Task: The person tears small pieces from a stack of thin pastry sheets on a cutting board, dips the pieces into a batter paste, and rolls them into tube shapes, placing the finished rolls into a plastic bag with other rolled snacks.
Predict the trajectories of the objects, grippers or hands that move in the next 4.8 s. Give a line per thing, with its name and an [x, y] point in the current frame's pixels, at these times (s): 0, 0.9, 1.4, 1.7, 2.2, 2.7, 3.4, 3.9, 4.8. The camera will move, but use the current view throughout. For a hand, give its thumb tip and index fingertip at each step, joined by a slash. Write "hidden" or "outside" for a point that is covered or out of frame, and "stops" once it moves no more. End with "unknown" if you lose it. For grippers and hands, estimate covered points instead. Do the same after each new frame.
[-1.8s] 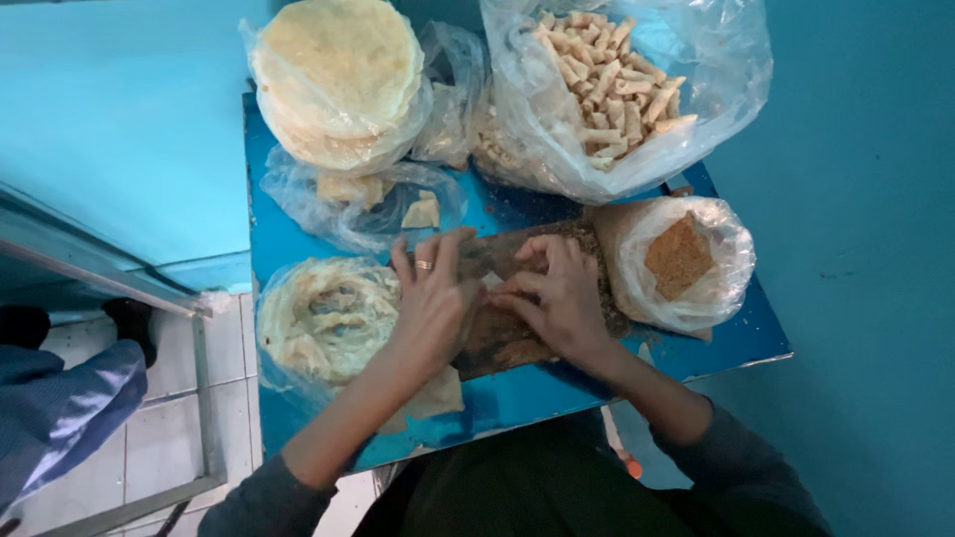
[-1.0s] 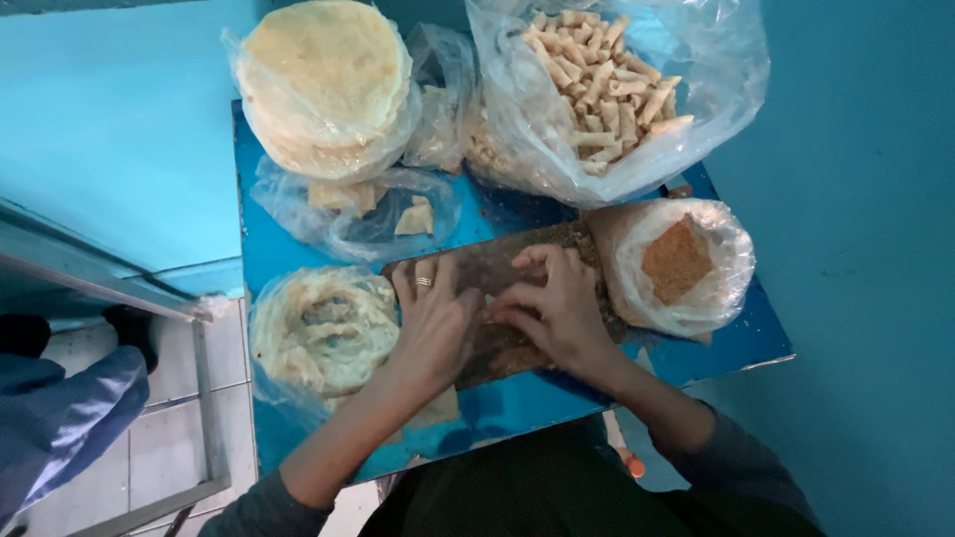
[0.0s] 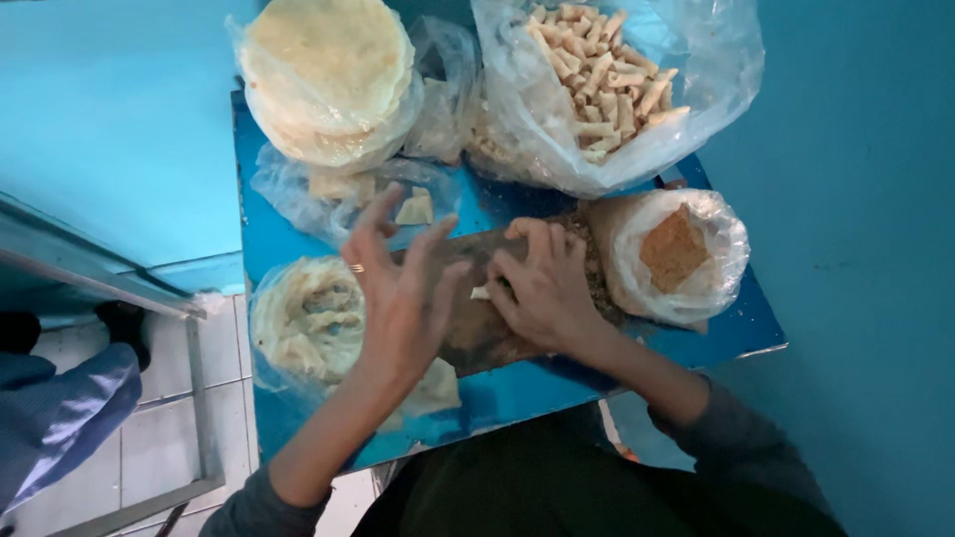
small rolled pastry tube: [480, 292] [494, 334] [635, 69] hidden hidden hidden hidden hidden hidden
small thin pastry wrapper piece: [436, 388] [436, 388] [436, 388] [436, 388] [426, 403] [576, 246] [498, 342] [505, 340] [492, 319]
left hand: [459, 272]/[449, 221] [472, 362]/[456, 315] [375, 400]/[358, 371] [296, 416]/[278, 398] [351, 422]/[327, 414] [348, 413]/[325, 422] [482, 366]/[461, 313] [483, 363]/[475, 321] [470, 360]/[467, 326]
right hand: [491, 285]/[501, 275] [513, 338]/[498, 330] [641, 82]/[650, 38] [679, 221]/[694, 194] [443, 401]/[443, 389] [572, 273]/[573, 265] [508, 352]/[509, 333] [512, 340]/[506, 317] [494, 277]/[464, 249]

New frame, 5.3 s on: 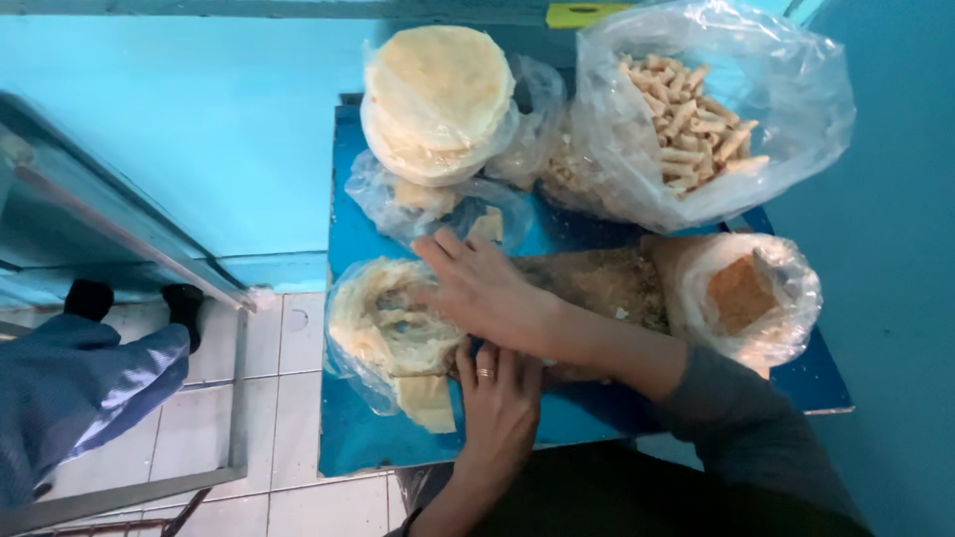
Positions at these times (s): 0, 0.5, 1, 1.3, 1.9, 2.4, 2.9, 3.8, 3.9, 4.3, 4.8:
left hand: [529, 378]/[530, 344] [535, 376]/[534, 334] [533, 380]/[533, 340] [535, 382]/[534, 342] [531, 386]/[533, 356] [513, 391]/[527, 356] [482, 356]/[486, 339] [497, 362]/[496, 348] [501, 360]/[499, 348] [508, 361]/[504, 349] [513, 373]/[526, 322]
right hand: [438, 306]/[418, 294] [427, 297]/[407, 296] [419, 301]/[417, 300] [424, 324]/[422, 323] [500, 327]/[484, 331] [588, 356]/[560, 321] [728, 308]/[728, 260] [565, 347]/[583, 327] [530, 362]/[540, 340] [556, 352]/[554, 336] [567, 351]/[572, 320]

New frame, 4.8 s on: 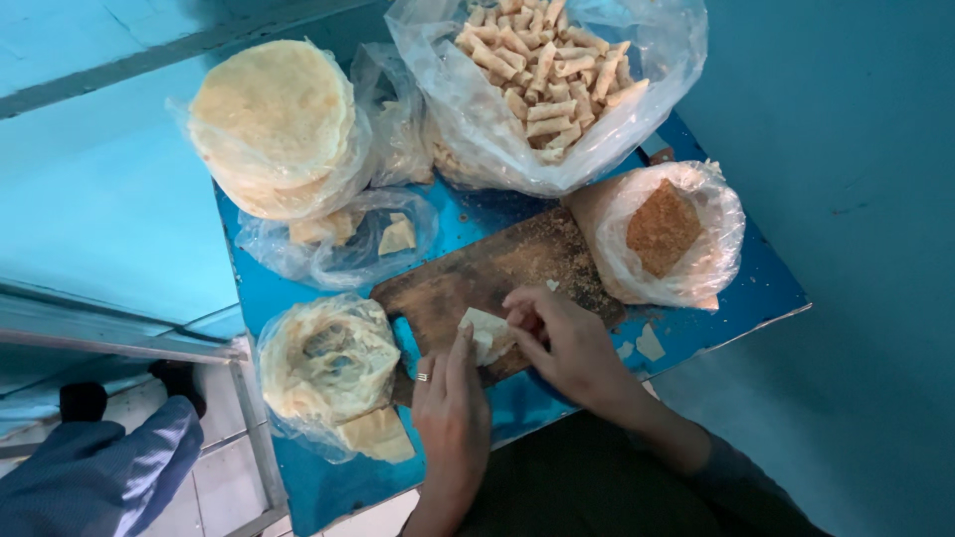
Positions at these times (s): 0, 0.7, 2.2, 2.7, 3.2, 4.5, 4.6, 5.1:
small thin pastry wrapper piece: [486, 334] [473, 328] [472, 322] [472, 316] [470, 318] [470, 303] [474, 302] [477, 345]
left hand: [469, 372]/[462, 321] [473, 363]/[471, 348] [459, 347]/[457, 312] [466, 329]/[461, 316] [461, 340]/[457, 295] [432, 355]/[398, 315] [427, 357]/[395, 322] [459, 355]/[455, 333]
right hand: [516, 333]/[511, 301] [495, 347]/[493, 322] [493, 337]/[490, 327] [486, 332]/[488, 320] [483, 327]/[483, 315] [470, 284]/[477, 268] [475, 286]/[484, 271] [490, 354]/[487, 344]

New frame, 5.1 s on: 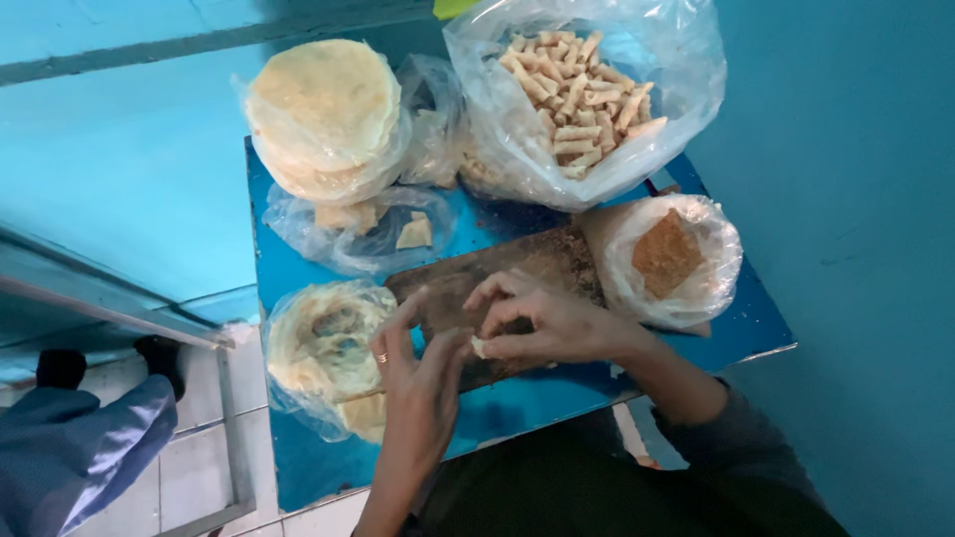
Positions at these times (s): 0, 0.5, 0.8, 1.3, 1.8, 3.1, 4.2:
small thin pastry wrapper piece: [479, 346] [481, 347] [502, 282] hidden hidden hidden hidden
small thin pastry wrapper piece: [363, 416] [363, 416] [363, 416] [363, 416] [369, 421] [462, 338] [477, 330]
left hand: [462, 351]/[461, 329] [466, 354]/[457, 338] [454, 375]/[426, 332] [366, 462]/[349, 454] [367, 435]/[350, 444] [450, 352]/[442, 348] [484, 365]/[476, 349]
right hand: [492, 354]/[490, 345] [484, 360]/[473, 334] [528, 300]/[518, 280] [635, 136]/[635, 109] [435, 425]/[417, 393] [492, 338]/[489, 290] [497, 349]/[502, 323]

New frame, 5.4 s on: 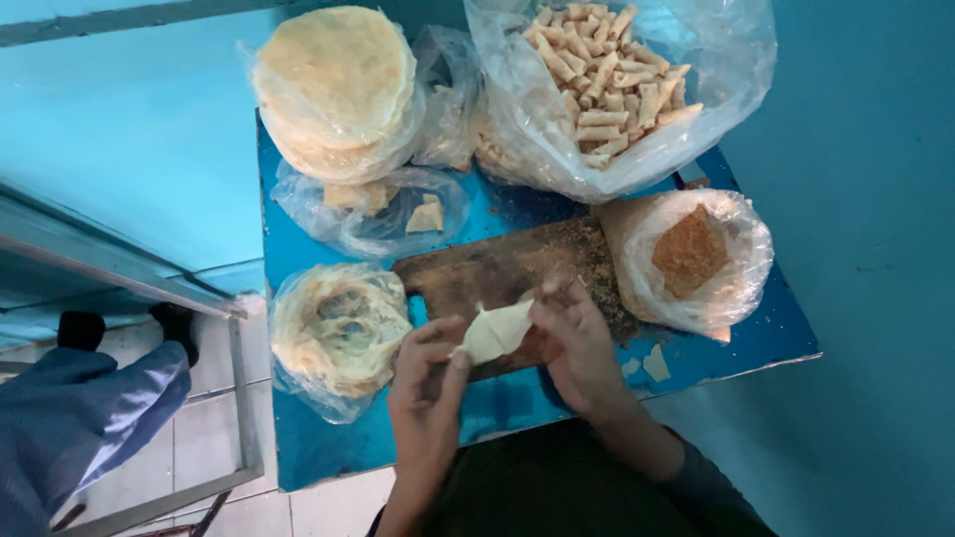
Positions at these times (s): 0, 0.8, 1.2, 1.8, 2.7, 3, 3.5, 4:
small thin pastry wrapper piece: [495, 331] [477, 325] [488, 325] [488, 325] hidden hidden [492, 330] [492, 330]
left hand: [465, 354]/[465, 350] [397, 374]/[401, 357] [484, 361]/[477, 350] [484, 350]/[477, 335] [510, 356]/[502, 325] [512, 361]/[506, 328] [507, 358]/[499, 327] [496, 366]/[491, 334]
right hand: [537, 312]/[546, 290] [493, 349]/[495, 301] [501, 355]/[498, 298] [503, 332]/[508, 285] [386, 305]/[369, 293] [396, 336]/[385, 337] [421, 316]/[398, 330] [502, 303]/[471, 313]

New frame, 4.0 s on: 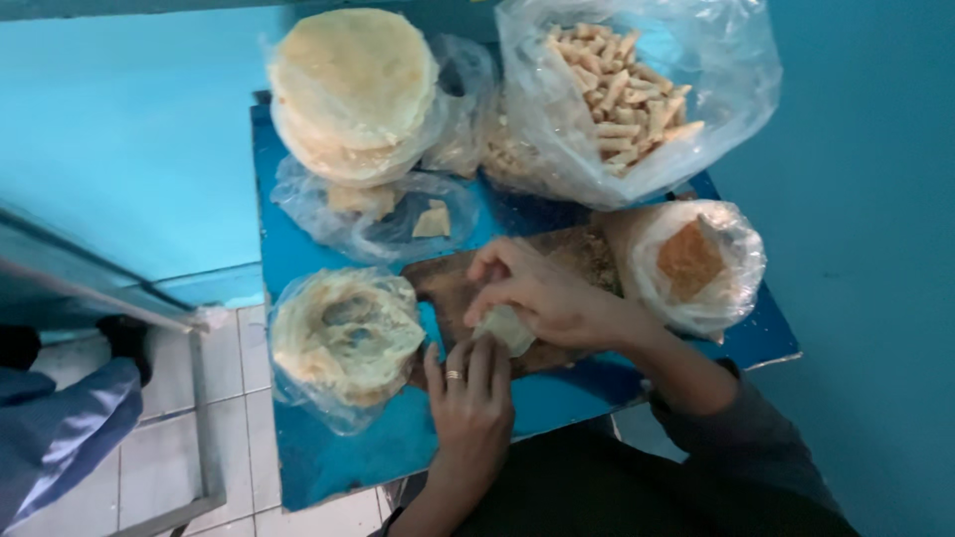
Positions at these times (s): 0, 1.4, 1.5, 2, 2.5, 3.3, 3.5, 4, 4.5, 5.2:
left hand: [500, 372]/[495, 340] [435, 382]/[437, 349] [431, 374]/[428, 350] [456, 375]/[447, 357] [464, 372]/[457, 363] [476, 372]/[472, 359] [471, 374]/[471, 355] [477, 360]/[473, 343] stops
right hand: [509, 308]/[479, 319] [673, 284]/[667, 254] [662, 291]/[659, 255] [675, 262]/[699, 234] [495, 356]/[493, 337] [521, 347]/[529, 321] [518, 352]/[525, 324] [511, 353]/[518, 319] [510, 351]/[515, 333] [523, 345]/[520, 315]

